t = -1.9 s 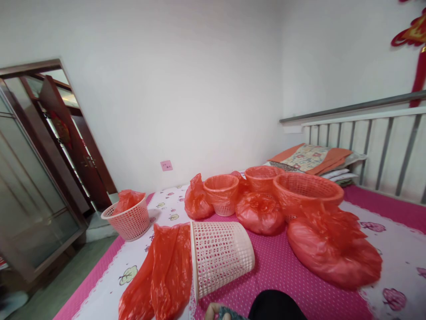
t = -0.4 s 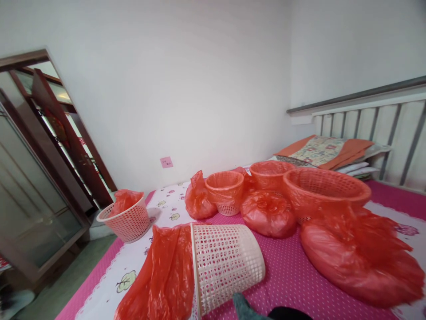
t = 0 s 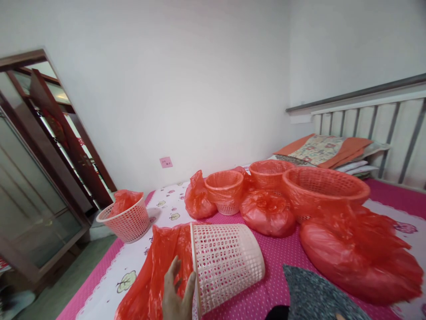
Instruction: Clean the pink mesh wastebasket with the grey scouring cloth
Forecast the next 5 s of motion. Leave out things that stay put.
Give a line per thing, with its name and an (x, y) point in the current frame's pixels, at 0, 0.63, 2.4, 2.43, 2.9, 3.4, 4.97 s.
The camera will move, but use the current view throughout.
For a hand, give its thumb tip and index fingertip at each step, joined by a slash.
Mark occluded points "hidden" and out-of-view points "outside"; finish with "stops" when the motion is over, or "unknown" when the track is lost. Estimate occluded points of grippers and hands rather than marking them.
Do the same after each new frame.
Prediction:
pink mesh wastebasket: (226, 263) (229, 271) (230, 274) (230, 274) (230, 274) hidden (229, 277)
grey scouring cloth: hidden (306, 261) (210, 241) (210, 241) (211, 250) (212, 265) (264, 267)
left hand: (194, 273)/(182, 262) (191, 261)/(188, 248) unknown

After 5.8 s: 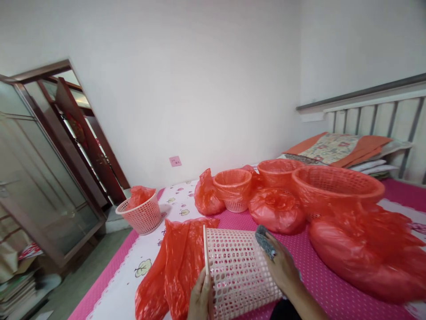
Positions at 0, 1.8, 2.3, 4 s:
grey scouring cloth: (268, 246) (224, 251) (225, 264) (271, 255)
left hand: (207, 272)/(213, 262) (211, 296)/(211, 280) (209, 293)/(210, 278) (206, 274)/(210, 267)
right hand: (265, 247)/(260, 234) (219, 273)/(206, 248) (218, 294)/(207, 263) (269, 269)/(260, 247)

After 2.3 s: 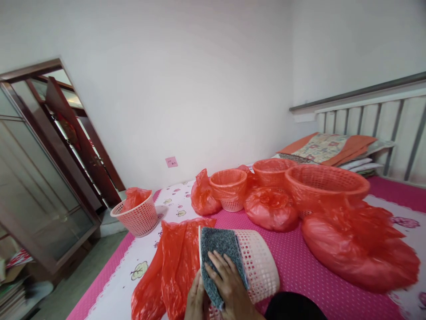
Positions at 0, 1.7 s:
grey scouring cloth: (222, 262) (266, 252)
left hand: (206, 291)/(207, 277) (203, 273)/(206, 266)
right hand: (215, 293)/(203, 262) (264, 266)/(256, 245)

